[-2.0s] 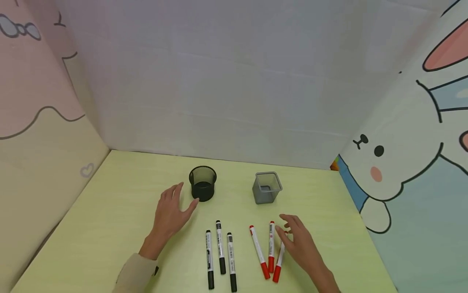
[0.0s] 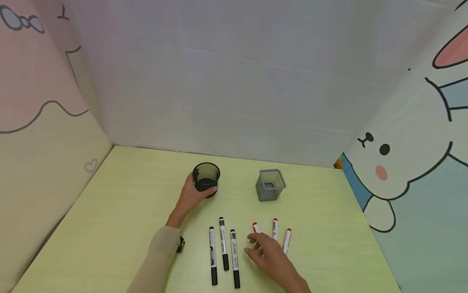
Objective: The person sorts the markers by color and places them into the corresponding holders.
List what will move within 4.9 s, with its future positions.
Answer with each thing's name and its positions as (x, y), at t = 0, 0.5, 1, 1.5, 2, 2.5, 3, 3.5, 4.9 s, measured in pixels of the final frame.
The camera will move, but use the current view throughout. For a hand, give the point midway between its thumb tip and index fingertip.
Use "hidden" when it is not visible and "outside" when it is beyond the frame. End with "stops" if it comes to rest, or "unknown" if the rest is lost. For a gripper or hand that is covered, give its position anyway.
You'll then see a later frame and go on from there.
white marker with black cap: (235, 258) (235, 258) (235, 258) (235, 258) (238, 257) (238, 253) (239, 240) (239, 220) (236, 181)
right hand: (244, 246) (236, 252) (232, 251) (232, 250) (233, 249) (235, 245) (237, 231) (239, 211) (238, 176)

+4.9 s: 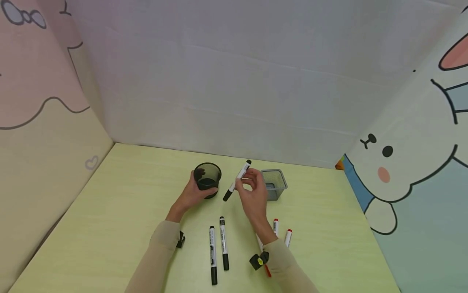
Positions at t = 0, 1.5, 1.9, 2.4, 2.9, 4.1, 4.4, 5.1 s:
white marker with black cap: (237, 181) (216, 168) (209, 173) (203, 177) (200, 180) (203, 173) stops
right hand: (239, 176) (216, 164) (208, 170) (201, 174) (199, 179) (213, 182) (218, 186) (226, 197)

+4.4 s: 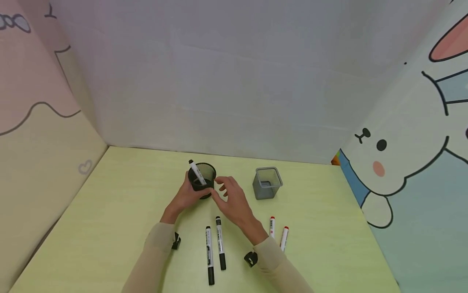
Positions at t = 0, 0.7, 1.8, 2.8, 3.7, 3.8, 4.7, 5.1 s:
white marker with black cap: (221, 243) (221, 243) (221, 243) (222, 243) (224, 242) (223, 241) (226, 225) (229, 214)
right hand: (212, 187) (221, 197) (221, 222) (218, 235) (219, 233) (218, 232) (224, 215) (227, 204)

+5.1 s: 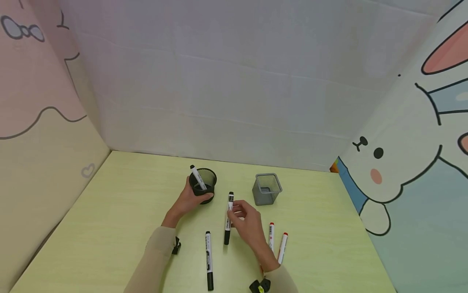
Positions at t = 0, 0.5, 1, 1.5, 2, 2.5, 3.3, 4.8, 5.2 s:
white marker with black cap: (229, 218) (228, 208) (228, 198) (227, 190) (227, 182) (226, 174) (213, 169) (196, 185) (195, 183)
right hand: (227, 209) (228, 200) (229, 191) (228, 184) (227, 176) (225, 169) (212, 166) (192, 184) (193, 183)

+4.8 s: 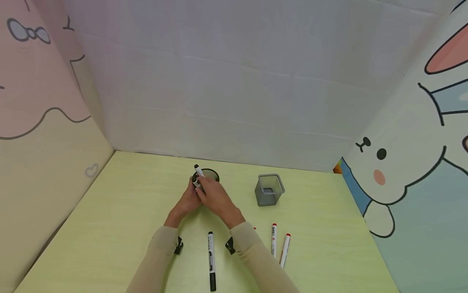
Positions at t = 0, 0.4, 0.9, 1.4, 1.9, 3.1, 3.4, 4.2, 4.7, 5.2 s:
right hand: (195, 185) (196, 184) (200, 189) (203, 194) (210, 203) (215, 237) (213, 246) (209, 253) (213, 253) (214, 248)

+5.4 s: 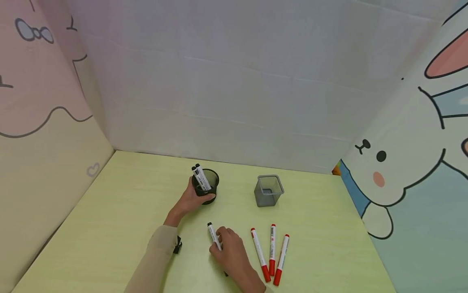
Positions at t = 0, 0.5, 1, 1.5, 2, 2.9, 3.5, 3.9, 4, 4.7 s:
white marker with black cap: (218, 249) (220, 238) (221, 225) (224, 211) (224, 201) (220, 178) (216, 169) (211, 169) (210, 170) (203, 179)
right hand: (214, 242) (216, 230) (218, 217) (221, 205) (221, 196) (219, 175) (214, 167) (208, 168) (208, 169) (201, 178)

